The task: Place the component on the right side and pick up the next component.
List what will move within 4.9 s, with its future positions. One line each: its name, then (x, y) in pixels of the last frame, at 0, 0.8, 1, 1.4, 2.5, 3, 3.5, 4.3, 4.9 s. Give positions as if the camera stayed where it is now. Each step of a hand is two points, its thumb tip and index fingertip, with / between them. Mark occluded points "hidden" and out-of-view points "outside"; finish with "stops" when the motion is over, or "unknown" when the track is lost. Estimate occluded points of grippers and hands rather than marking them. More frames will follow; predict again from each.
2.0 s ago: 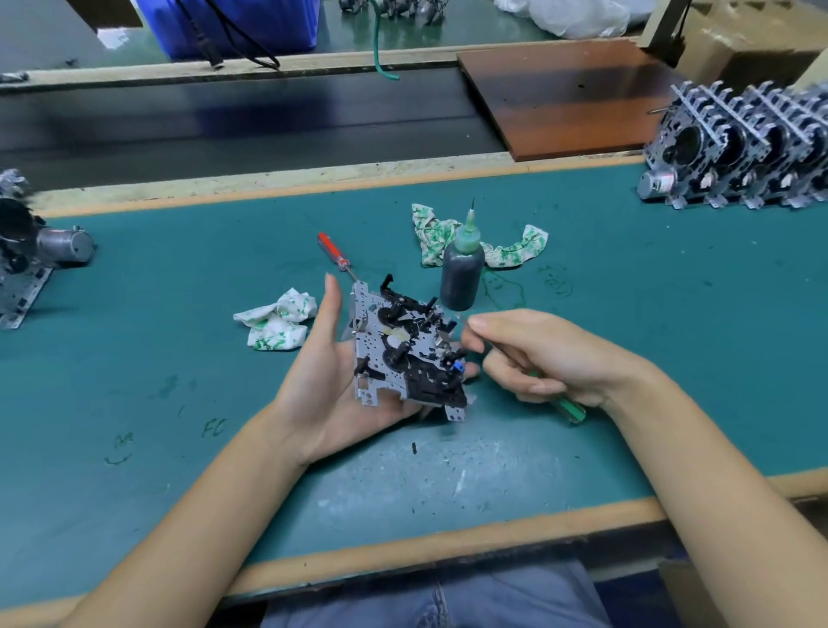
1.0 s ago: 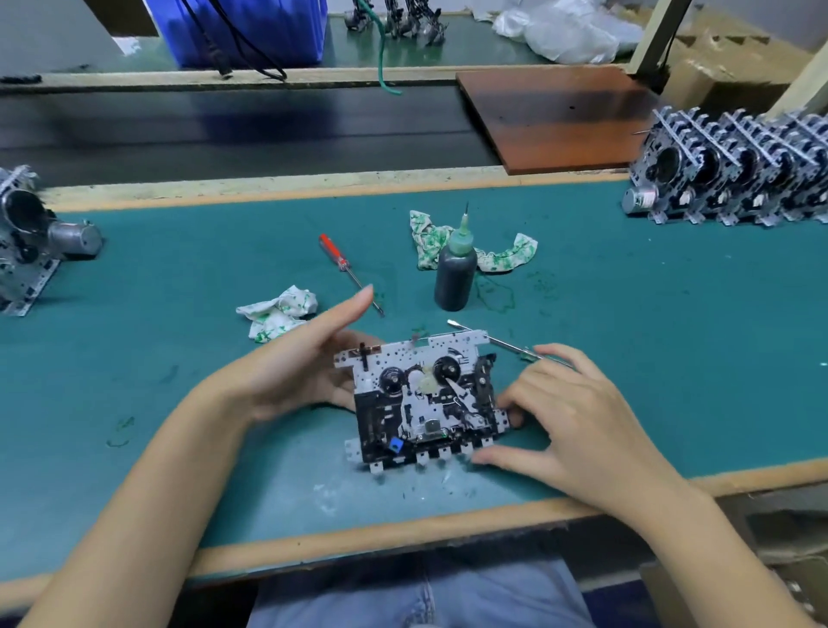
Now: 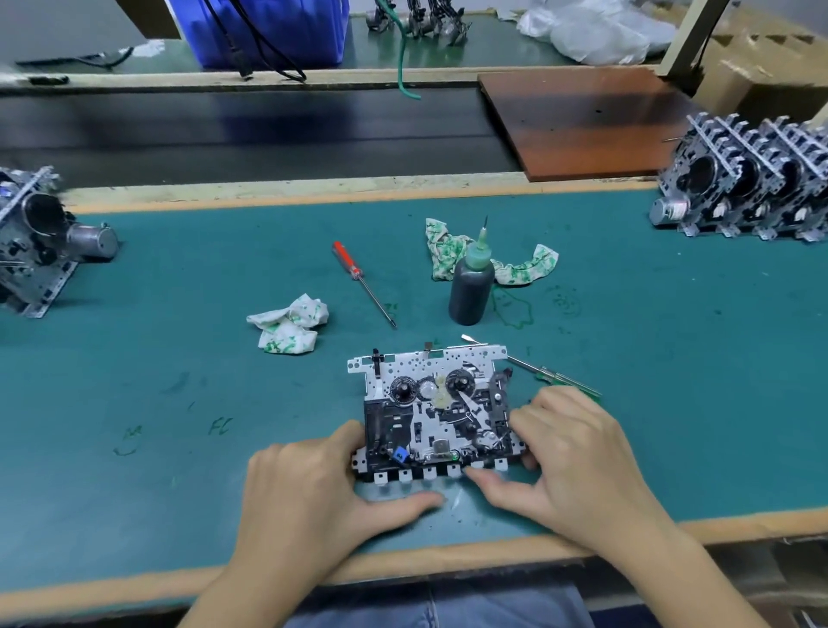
metal cassette mechanism: (435, 413) (434, 414) (439, 414) (435, 419) (438, 420) (442, 413) (435, 418) (428, 437) (417, 447)
left hand: (443, 497)/(357, 480) (434, 470)/(346, 490) (427, 504)/(355, 489) (434, 505)/(348, 487) (432, 483)/(346, 489) (414, 448)/(337, 477) (439, 487)/(337, 485) (395, 470)/(331, 490) (322, 424)/(322, 490)
right hand: (468, 459)/(535, 460) (465, 481)/(536, 467) (473, 458)/(540, 466) (467, 466)/(539, 470) (466, 479)/(544, 471) (470, 484)/(545, 478) (462, 471)/(538, 477) (486, 447)/(542, 487) (484, 426)/(505, 485)

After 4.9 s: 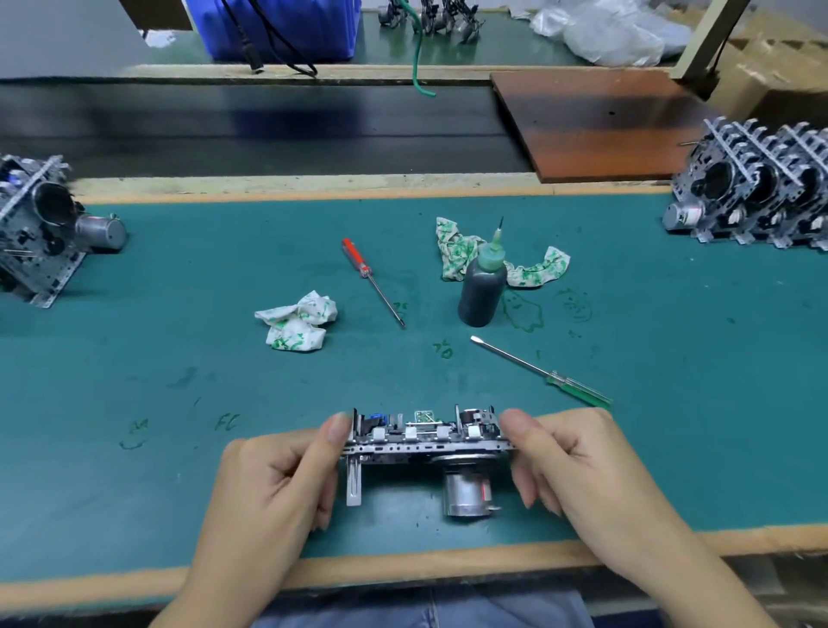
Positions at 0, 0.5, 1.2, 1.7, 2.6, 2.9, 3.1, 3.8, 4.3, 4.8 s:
metal cassette mechanism: (428, 449) (447, 446) (447, 446) (450, 446) stops
left hand: (335, 425)/(330, 490) (467, 430)/(472, 419) (472, 433)/(479, 428) (472, 433)/(482, 425) (468, 434)/(481, 425) (470, 430)/(481, 421) (467, 429)/(477, 424) (468, 427)/(481, 426) (471, 429)/(484, 427) (432, 375)/(472, 394)
right hand: (500, 431)/(515, 490) (458, 476)/(453, 405) (456, 480)/(450, 420) (504, 447)/(501, 425) (456, 482)/(450, 414) (450, 478)/(445, 413) (455, 483)/(452, 428) (459, 487)/(450, 413) (503, 444)/(493, 429) (448, 431)/(502, 419)

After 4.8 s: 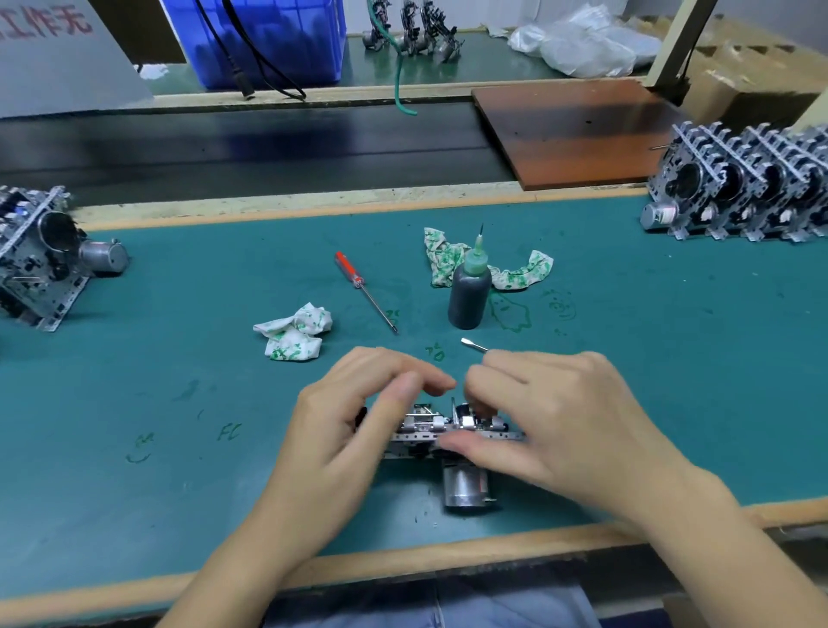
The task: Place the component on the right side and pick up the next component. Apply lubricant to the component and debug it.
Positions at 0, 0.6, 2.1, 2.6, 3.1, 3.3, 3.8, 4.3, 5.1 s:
metal cassette mechanism: (442, 440) (702, 376) outside outside hidden hidden hidden hidden hidden
metal cassette mechanism: (44, 256) (44, 256) (44, 256) (44, 256) (44, 256) (44, 256) (38, 259) (70, 255) (413, 387)
left hand: (420, 371)/(458, 388) (711, 340)/(708, 338) outside outside (416, 283)/(421, 299) (187, 322)/(186, 314) (4, 232)/outside (43, 265)/(11, 249) (385, 298)/(379, 285)
right hand: (439, 424)/(490, 412) (717, 346)/(765, 373) outside outside (404, 257)/(402, 258) (210, 301)/(209, 279) (45, 223)/outside (74, 207)/(68, 210) (420, 353)/(436, 349)

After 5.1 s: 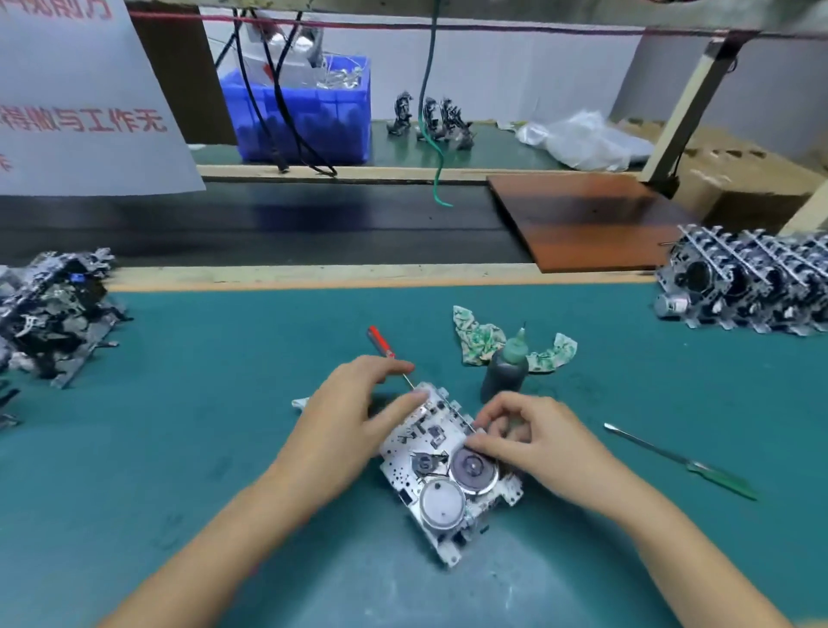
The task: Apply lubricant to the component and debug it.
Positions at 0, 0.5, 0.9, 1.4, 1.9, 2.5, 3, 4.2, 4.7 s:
metal cassette mechanism: (446, 473) (457, 494) (472, 480) (474, 483) (473, 485) (474, 482) (476, 484) (446, 473) (443, 483)
green-handled screwdriver: (682, 461) (682, 461) (682, 461) (682, 461) (682, 461) (682, 461) (682, 461) (682, 461) (647, 487)
left hand: (433, 387)/(420, 369) (441, 521)/(434, 455) (449, 552)/(423, 384) (449, 561)/(434, 401) (464, 564)/(440, 423) (465, 566)/(447, 422) (465, 582)/(448, 421) (409, 396)/(498, 427) (395, 409)/(484, 439)
right hand: (458, 440)/(475, 436) (527, 483)/(541, 522) (544, 466)/(569, 519) (546, 465)/(565, 518) (549, 466)/(561, 511) (561, 461)/(541, 480) (505, 557)/(498, 417) (527, 475)/(513, 494) (569, 430)/(584, 446)

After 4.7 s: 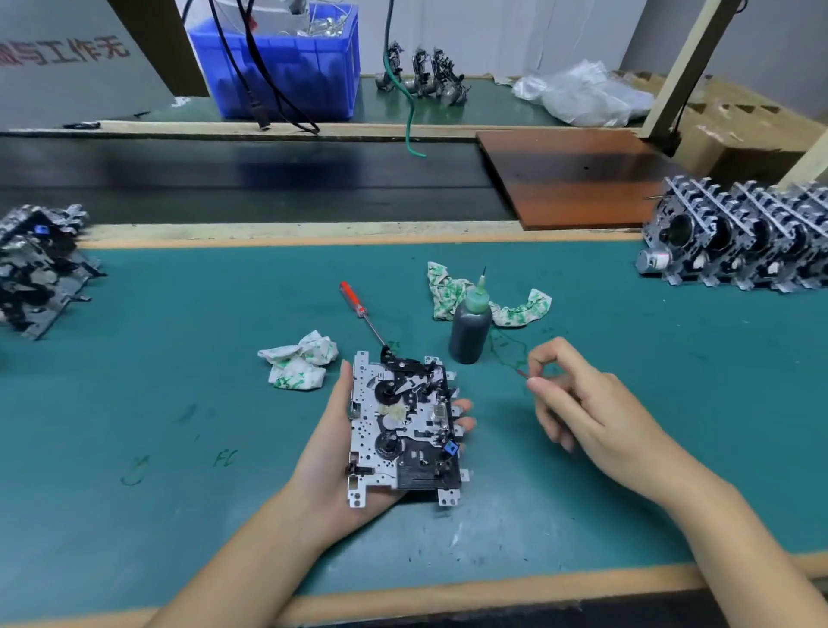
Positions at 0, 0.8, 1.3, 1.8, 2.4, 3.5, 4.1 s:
green-handled screwdriver: (605, 431) (516, 479) (508, 467) (512, 476) (513, 479) hidden (548, 457)
left hand: (356, 358)/(445, 388) (364, 359)/(446, 393) (374, 363)/(450, 393) (375, 362)/(452, 399) (376, 362)/(455, 399) (374, 362)/(453, 396) (352, 360)/(452, 401)
right hand: (522, 376)/(536, 391) (441, 429)/(503, 492) (453, 424)/(496, 495) (454, 434)/(487, 499) (444, 434)/(492, 499) (449, 429)/(518, 502) (512, 387)/(520, 435)

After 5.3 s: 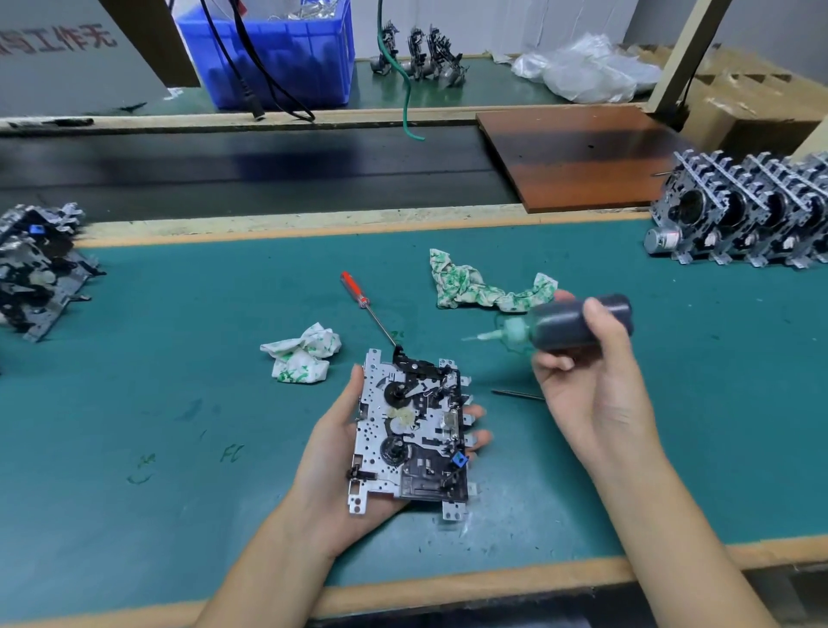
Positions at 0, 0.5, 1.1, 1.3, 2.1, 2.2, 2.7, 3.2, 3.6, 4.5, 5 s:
metal cassette mechanism: (411, 433) (410, 432) (410, 432) (409, 433) (412, 431) (413, 431) (423, 446) (432, 427) (433, 425) (447, 435) (447, 439)
dark lubricant bottle with green nozzle: (569, 325) (556, 351) (544, 353) (545, 353) (501, 327) (495, 332) stops
left hand: (368, 365)/(451, 395) (371, 364)/(452, 391) (374, 362)/(456, 392) (375, 365)/(455, 392) (372, 362)/(457, 395) (372, 362)/(455, 396) (430, 360)/(477, 409) (434, 495)/(354, 477) (440, 496)/(358, 495) (456, 525)/(366, 513) (440, 536)/(359, 519)
right hand: (577, 295)/(560, 294) (563, 305)/(547, 334) (550, 318)/(535, 338) (552, 318)/(536, 338) (480, 340)/(511, 306) (478, 341)/(499, 304) (497, 461)/(480, 398) (479, 472)/(516, 447) (468, 468)/(521, 460) (466, 488)/(538, 473) (468, 493)/(543, 478)

